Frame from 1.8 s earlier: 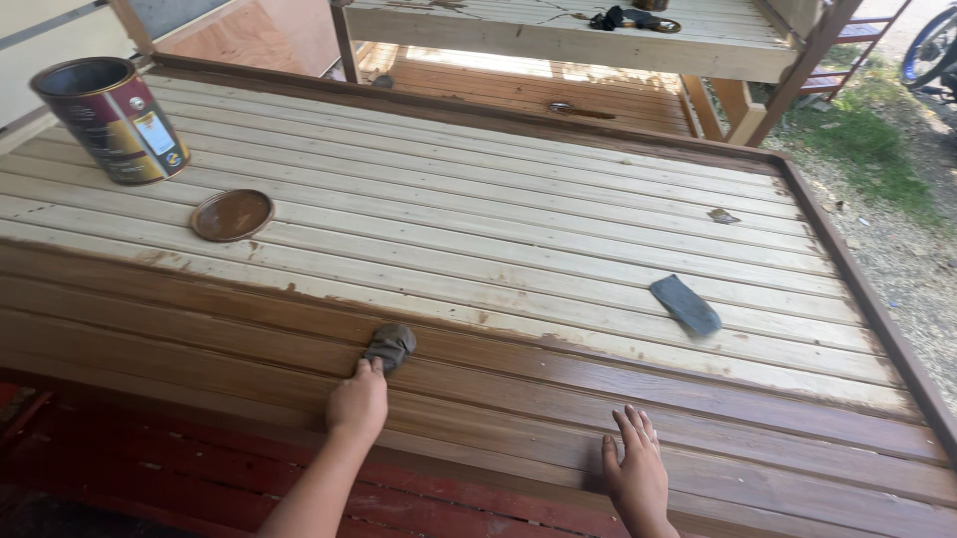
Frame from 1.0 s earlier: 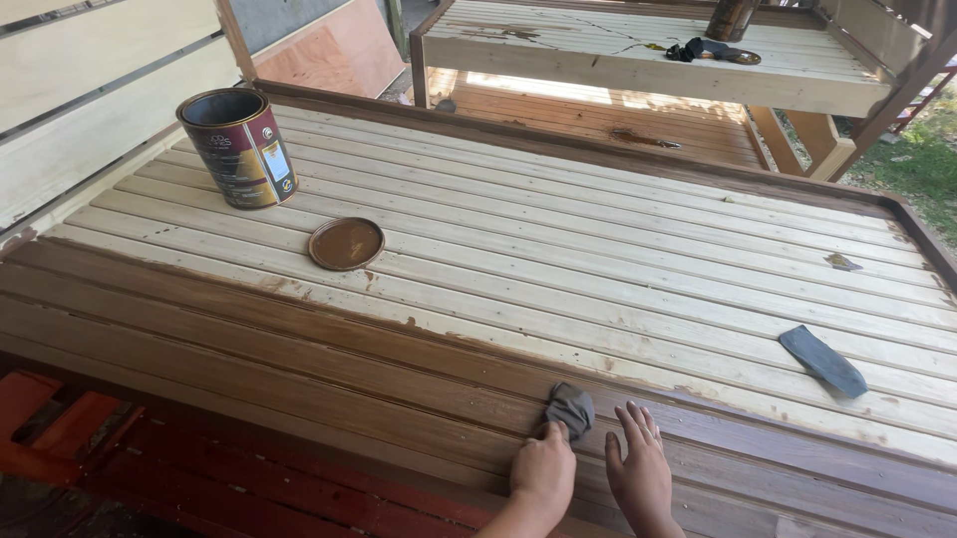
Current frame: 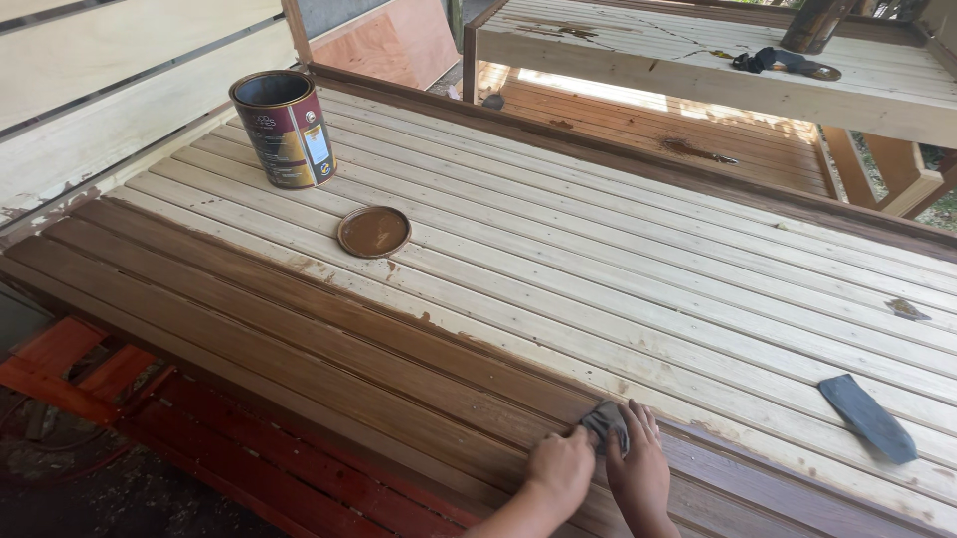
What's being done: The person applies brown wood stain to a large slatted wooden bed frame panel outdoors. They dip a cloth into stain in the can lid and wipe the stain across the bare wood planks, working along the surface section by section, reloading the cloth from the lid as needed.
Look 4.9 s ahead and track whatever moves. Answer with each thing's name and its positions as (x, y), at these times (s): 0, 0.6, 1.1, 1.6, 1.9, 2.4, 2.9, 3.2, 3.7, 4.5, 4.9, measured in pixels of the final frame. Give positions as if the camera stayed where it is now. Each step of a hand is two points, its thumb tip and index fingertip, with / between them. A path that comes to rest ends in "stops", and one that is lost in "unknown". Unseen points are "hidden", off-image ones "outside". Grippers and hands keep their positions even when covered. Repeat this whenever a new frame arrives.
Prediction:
paintbrush with yellow and black handle: (598, 429) (319, 320) (299, 314) (384, 363) (237, 304) (190, 274) (413, 375) (312, 292) (332, 276) (362, 249) (390, 249)
left hand: (591, 444)/(576, 445) (303, 325)/(293, 342) (293, 316)/(292, 339) (363, 379)/(361, 377) (215, 317)/(207, 326) (179, 285)/(169, 309) (392, 401)/(404, 378) (303, 304)/(295, 315) (380, 320)/(375, 329) (350, 256)/(354, 256) (379, 255)/(384, 246)
right hand: (612, 431)/(625, 404) (546, 401)/(557, 377) (499, 384)/(509, 358) (469, 368)/(479, 345) (448, 364)/(456, 340) (459, 367)/(466, 343) (475, 366)/(483, 340) (494, 367)/(502, 345) (513, 384)/(523, 362) (529, 402)/(542, 379) (517, 400)/(529, 379)

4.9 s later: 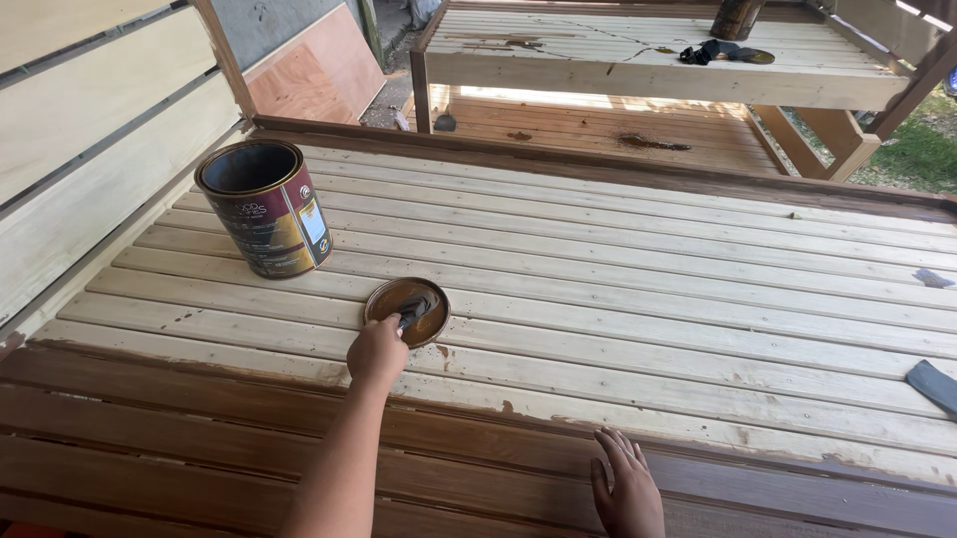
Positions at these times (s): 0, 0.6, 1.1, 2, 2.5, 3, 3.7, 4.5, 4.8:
paintbrush with yellow and black handle: (407, 317) (390, 315) (310, 235) (283, 183) (278, 200) (217, 187) (398, 291) (350, 294) (357, 295)
left hand: (398, 327)/(398, 315) (383, 332)/(382, 316) (317, 224)/(311, 238) (298, 190)/(288, 180) (272, 174)/(264, 188) (169, 183)/(170, 193) (384, 278)/(384, 278) (350, 291)/(342, 283) (355, 293)/(346, 287)
right hand: (595, 458)/(599, 430) (521, 394)/(524, 366) (454, 347)/(464, 314) (338, 271)/(331, 220) (358, 275)/(357, 228) (407, 296)/(408, 253) (480, 338)/(496, 327) (421, 327)/(441, 307) (465, 358)/(481, 334)

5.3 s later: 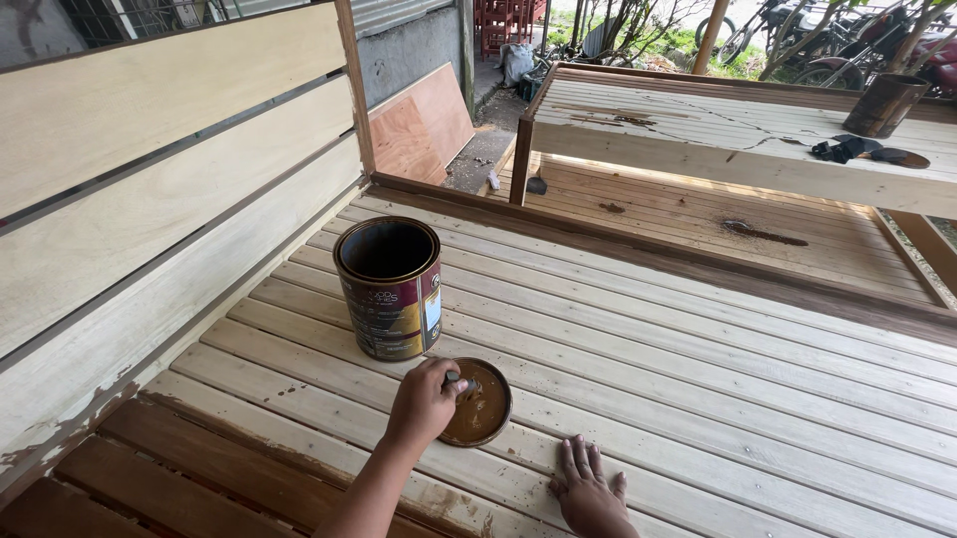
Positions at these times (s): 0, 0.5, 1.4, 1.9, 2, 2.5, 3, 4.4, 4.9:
paintbrush with yellow and black handle: (461, 384) (414, 332) (368, 276) (344, 246) (345, 250) (442, 324) (456, 358) (352, 281) (391, 249)
left hand: (463, 381)/(454, 373) (385, 313)/(386, 318) (403, 268)/(394, 265) (304, 231)/(305, 238) (313, 233)/(315, 238) (429, 298)/(420, 299) (453, 342)/(442, 337) (297, 288)/(305, 289) (402, 250)/(390, 250)
right hand: (551, 479)/(566, 440) (554, 478)/(568, 441) (550, 507)/(572, 453) (550, 500)/(572, 444) (550, 498)/(572, 443) (545, 494)/(567, 440) (545, 491)/(567, 441) (557, 434)/(571, 430) (566, 427)/(570, 430)

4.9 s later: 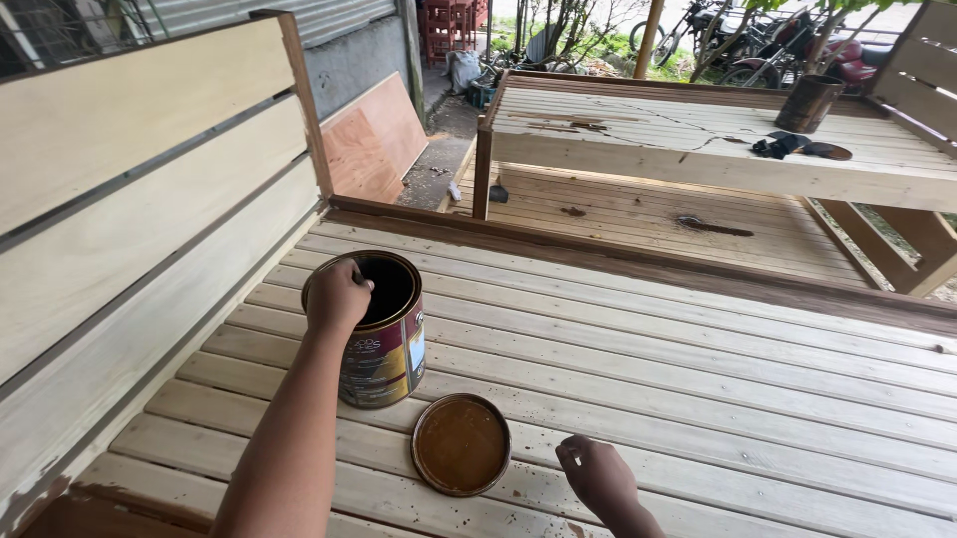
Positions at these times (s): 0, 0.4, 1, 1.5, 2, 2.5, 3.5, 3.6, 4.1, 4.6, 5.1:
paintbrush with yellow and black handle: (360, 279) (331, 289) (353, 328) (412, 405) (424, 419) (436, 428) (441, 415) (444, 409) (402, 400) (430, 453) (414, 430)
left hand: (373, 280)/(359, 281) (299, 269)/(296, 278) (300, 331)/(308, 334) (383, 394)/(382, 398) (419, 412)/(408, 407) (437, 429)/(423, 415) (449, 405)/(430, 406) (452, 397)/(434, 400) (373, 380)/(373, 390) (406, 456)/(414, 459) (397, 440)/(393, 439)
right hand: (561, 448)/(564, 449) (555, 453)/(558, 455) (549, 464)/(552, 463) (592, 494)/(592, 490) outside/(609, 532) outside/(606, 533) outside outside outside outside outside/(601, 519)

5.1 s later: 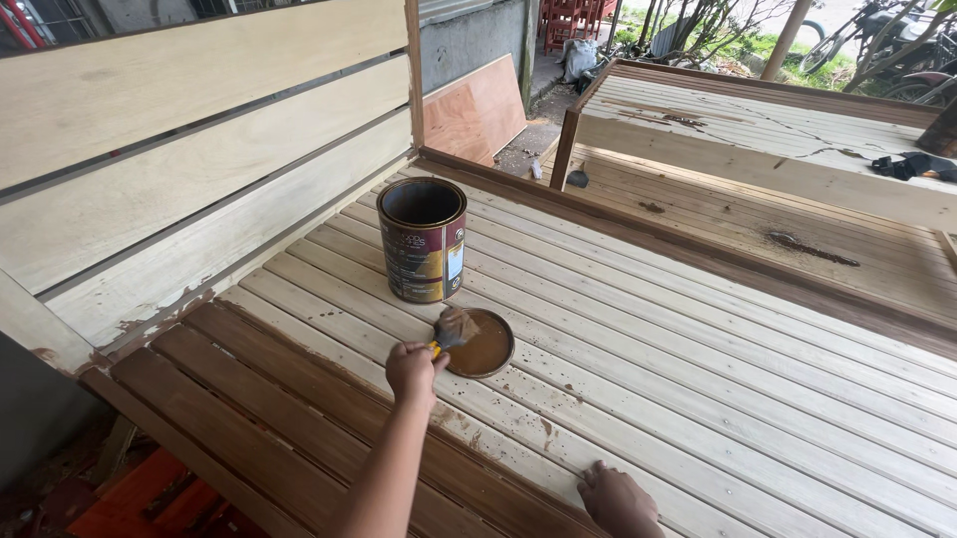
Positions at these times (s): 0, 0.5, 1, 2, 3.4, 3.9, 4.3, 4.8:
paintbrush with yellow and black handle: (444, 339) (435, 339) (449, 325) (464, 339) (284, 318) (279, 310) (333, 357) (313, 313)
left hand: (429, 342)/(426, 341) (421, 334)/(419, 329) (439, 321)/(439, 315) (455, 346)/(457, 361) (279, 338)/(272, 330) (272, 307)/(271, 330) (314, 378)/(327, 353) (319, 304)/(322, 291)
right hand: (580, 482)/(592, 468) (578, 484)/(596, 467) (600, 491)/(626, 476) (603, 499)/(629, 492) (455, 447)/(474, 434) (443, 428)/(464, 415) (432, 415)/(453, 403) (425, 409)/(440, 402)

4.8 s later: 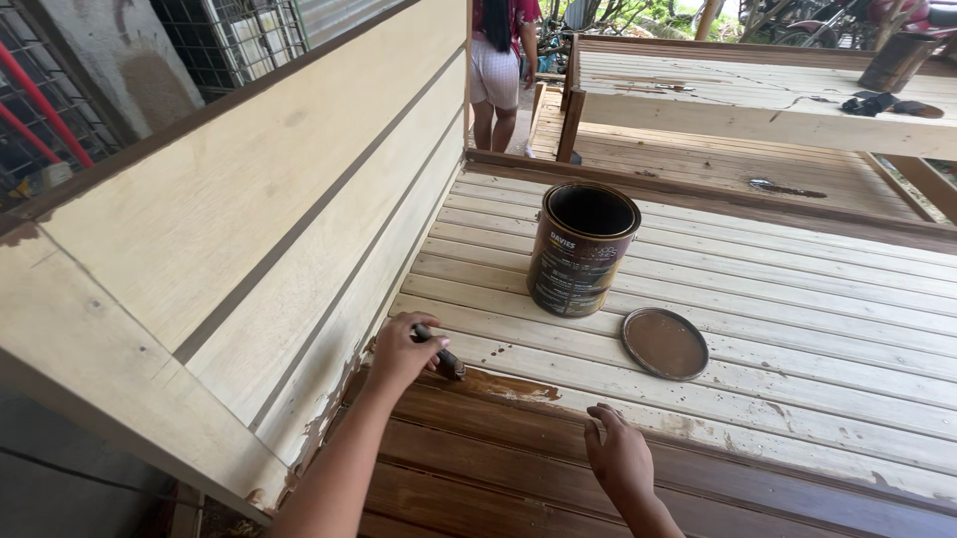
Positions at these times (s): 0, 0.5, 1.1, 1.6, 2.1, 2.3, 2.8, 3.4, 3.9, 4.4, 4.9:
paintbrush with yellow and black handle: (438, 353) (407, 327) (482, 356) (411, 325) (393, 328) (399, 311) (390, 320) (406, 331) (400, 326) (399, 330) (412, 328)
left hand: (445, 342)/(438, 327) (416, 324)/(408, 321) (492, 344)/(483, 350) (420, 321)/(417, 306) (404, 319)/(398, 312) (404, 307)/(402, 293) (400, 312)/(393, 312) (418, 332)/(415, 310) (410, 331)/(409, 311) (409, 334)/(405, 318) (422, 334)/(419, 316)
right hand: (589, 422)/(593, 411) (616, 421)/(619, 412) (611, 416)/(614, 409) (628, 415)/(630, 407) (623, 415)/(625, 407) (627, 419)/(629, 410) (619, 419)/(621, 409) (576, 413)/(580, 399) (564, 412)/(566, 395) (557, 402)/(561, 386) (571, 406)/(574, 391)

